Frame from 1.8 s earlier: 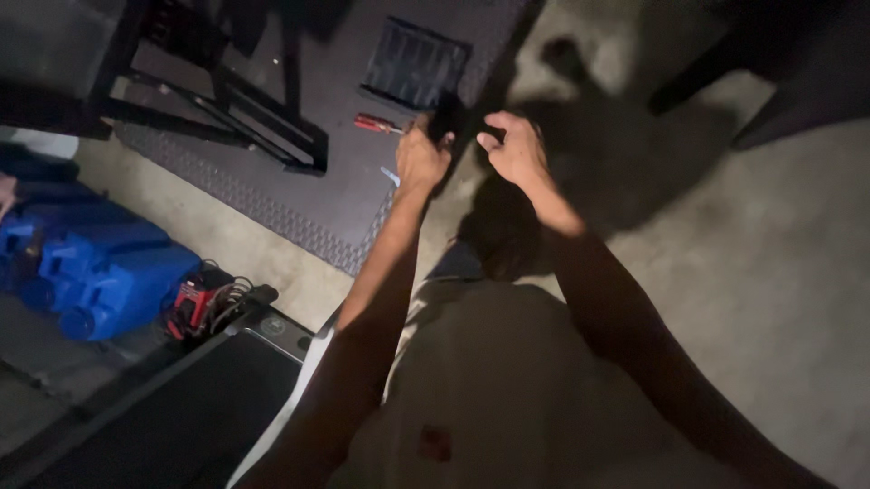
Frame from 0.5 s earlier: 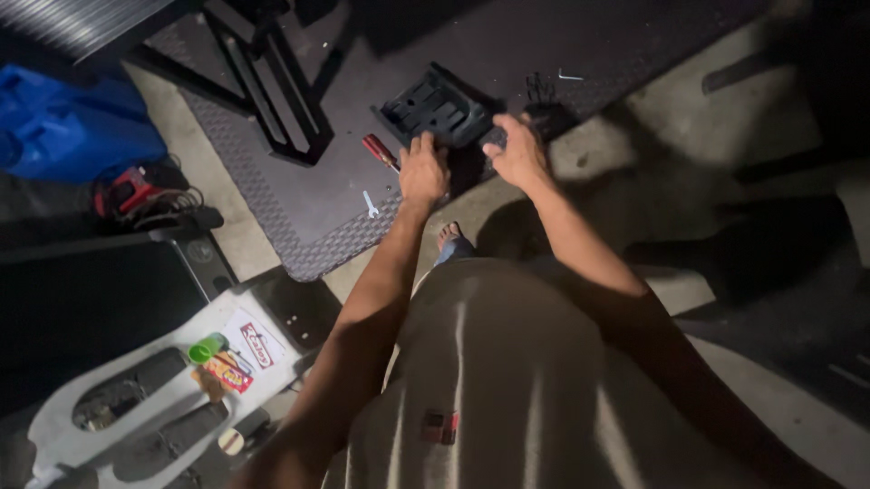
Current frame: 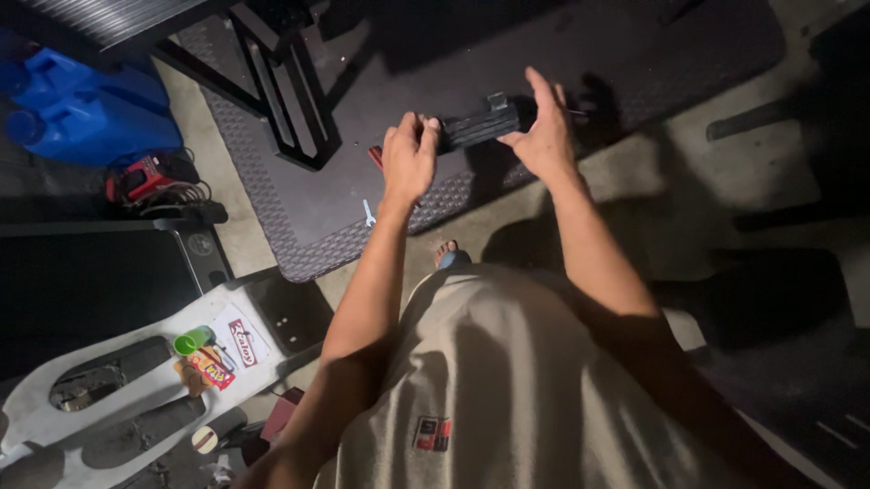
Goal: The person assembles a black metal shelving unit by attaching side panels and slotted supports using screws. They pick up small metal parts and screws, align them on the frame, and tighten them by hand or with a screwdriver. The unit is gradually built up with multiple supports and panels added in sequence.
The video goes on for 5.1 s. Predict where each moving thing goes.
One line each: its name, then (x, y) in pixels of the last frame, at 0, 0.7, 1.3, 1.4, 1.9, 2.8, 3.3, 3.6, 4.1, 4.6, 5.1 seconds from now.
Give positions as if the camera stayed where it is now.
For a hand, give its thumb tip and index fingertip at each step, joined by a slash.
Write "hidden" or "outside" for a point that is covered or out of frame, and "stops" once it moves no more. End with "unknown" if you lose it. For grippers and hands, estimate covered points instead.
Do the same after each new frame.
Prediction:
black slotted metal holder: (477, 125) (459, 104) (589, 110) (622, 99) (797, 5) outside outside outside outside outside outside
left hand: (434, 120)/(427, 130) (449, 118)/(415, 108) (604, 118)/(564, 87) (639, 108)/(599, 80) outside outside outside outside outside outside outside
right hand: (499, 137)/(529, 67) (485, 115)/(497, 53) (618, 125)/(665, 60) (652, 115)/(709, 52) (832, 19)/outside outside outside outside outside outside outside

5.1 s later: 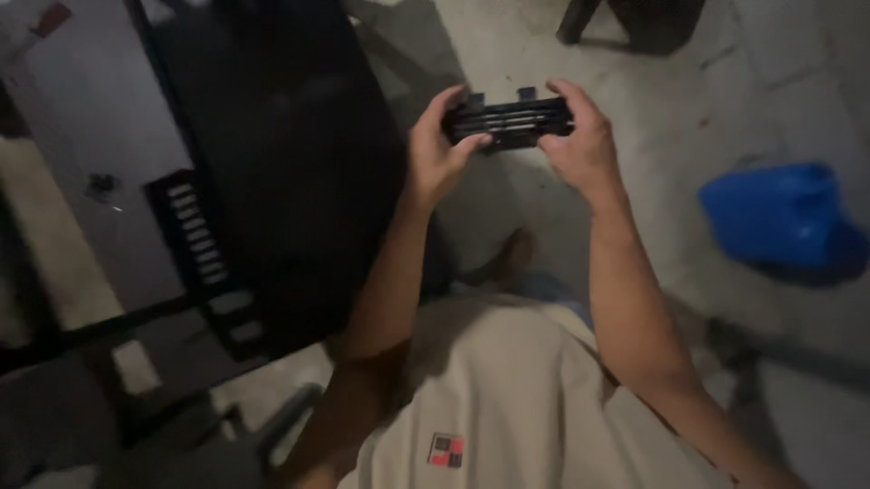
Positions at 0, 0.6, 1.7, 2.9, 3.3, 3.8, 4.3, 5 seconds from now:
black slotted metal holder: (508, 121) (560, 24) outside outside outside outside outside outside
left hand: (488, 134)/(462, 84) (536, 39)/(476, 22) outside outside outside outside (225, 25)/(182, 10) outside/(201, 20)
right hand: (542, 134)/(551, 83) (609, 15)/outside outside outside outside outside outside outside

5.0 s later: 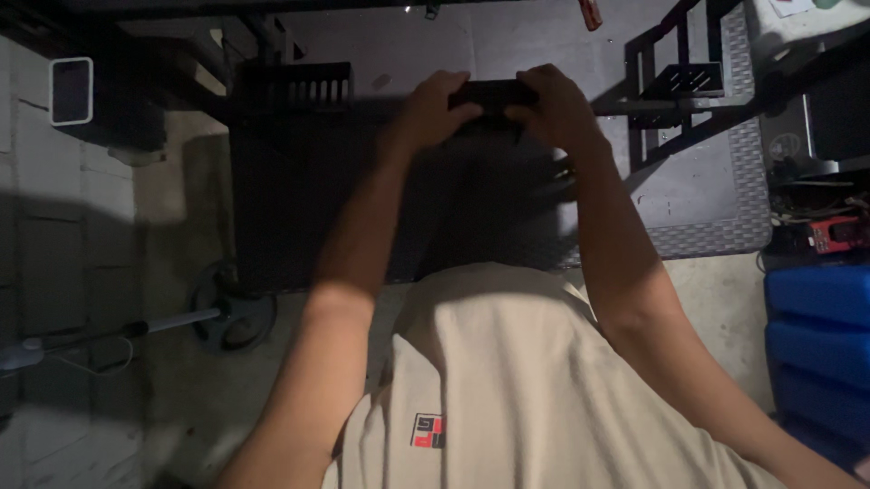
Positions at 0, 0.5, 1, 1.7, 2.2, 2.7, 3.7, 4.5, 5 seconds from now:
left hand: (474, 110)/(463, 74) (473, 114)/(466, 82) (473, 122)/(464, 80) (508, 151)/(504, 141) (613, 232)/(623, 193) (767, 295)/(787, 257) outside outside outside
right hand: (512, 109)/(523, 76) (510, 114)/(522, 81) (509, 118)/(512, 86) (525, 134)/(534, 121) (631, 225)/(649, 212) (794, 305)/(815, 294) outside outside outside

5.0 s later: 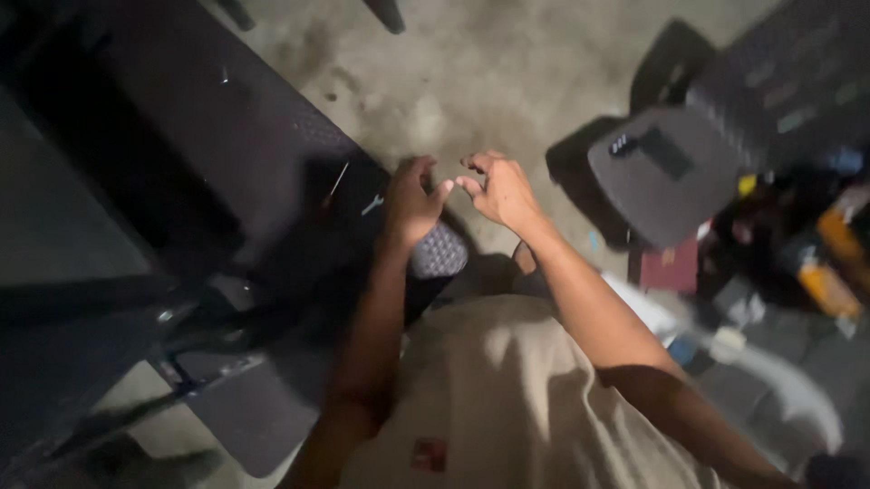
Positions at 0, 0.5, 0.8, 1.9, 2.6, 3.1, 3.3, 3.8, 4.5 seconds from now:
left hand: (449, 183)/(433, 158) (445, 89)/(420, 70) (410, 50)/(380, 35) (242, 0)/(225, 16) (266, 96)/(256, 119) (203, 54)/(193, 64) (139, 3)/(118, 13) outside outside
right hand: (462, 181)/(466, 163) (468, 78)/(460, 58) (430, 48)/(424, 39) outside (190, 12)/(186, 20) (158, 0)/(154, 8) outside outside outside

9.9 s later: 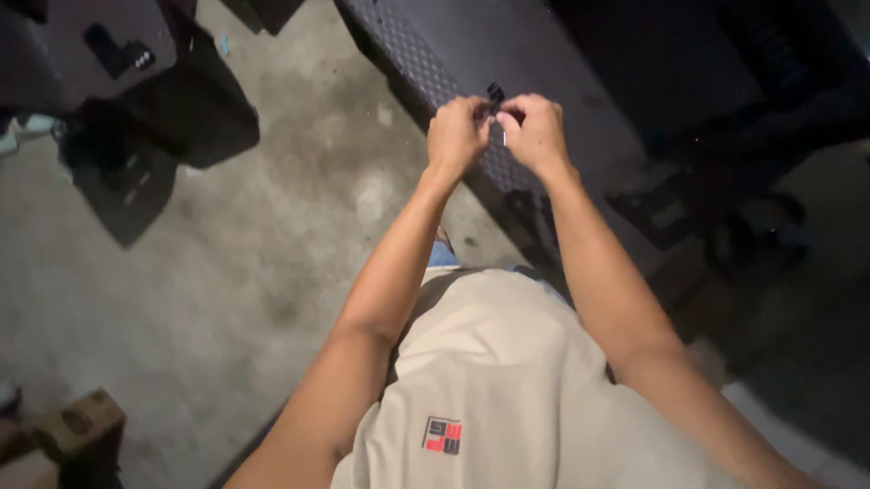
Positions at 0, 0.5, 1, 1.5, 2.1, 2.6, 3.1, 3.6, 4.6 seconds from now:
bunch of small black screws: (495, 95) (495, 95) (495, 95) (495, 95) (496, 105) (505, 107) (533, 119) (619, 198) outside
left hand: (490, 119)/(488, 105) (492, 119)/(488, 105) (494, 106)/(485, 101) (486, 115)/(482, 108) (487, 111)/(483, 102) (506, 110)/(501, 111) (533, 132)/(532, 101) (622, 206)/(629, 181) (844, 283)/outside
right hand: (501, 115)/(503, 107) (509, 125)/(515, 117) (503, 117)/(506, 113) (501, 120)/(505, 116) (506, 126)/(510, 124) (514, 104)/(520, 97) (541, 122)/(547, 115) (617, 191)/(620, 182) (856, 256)/(866, 247)

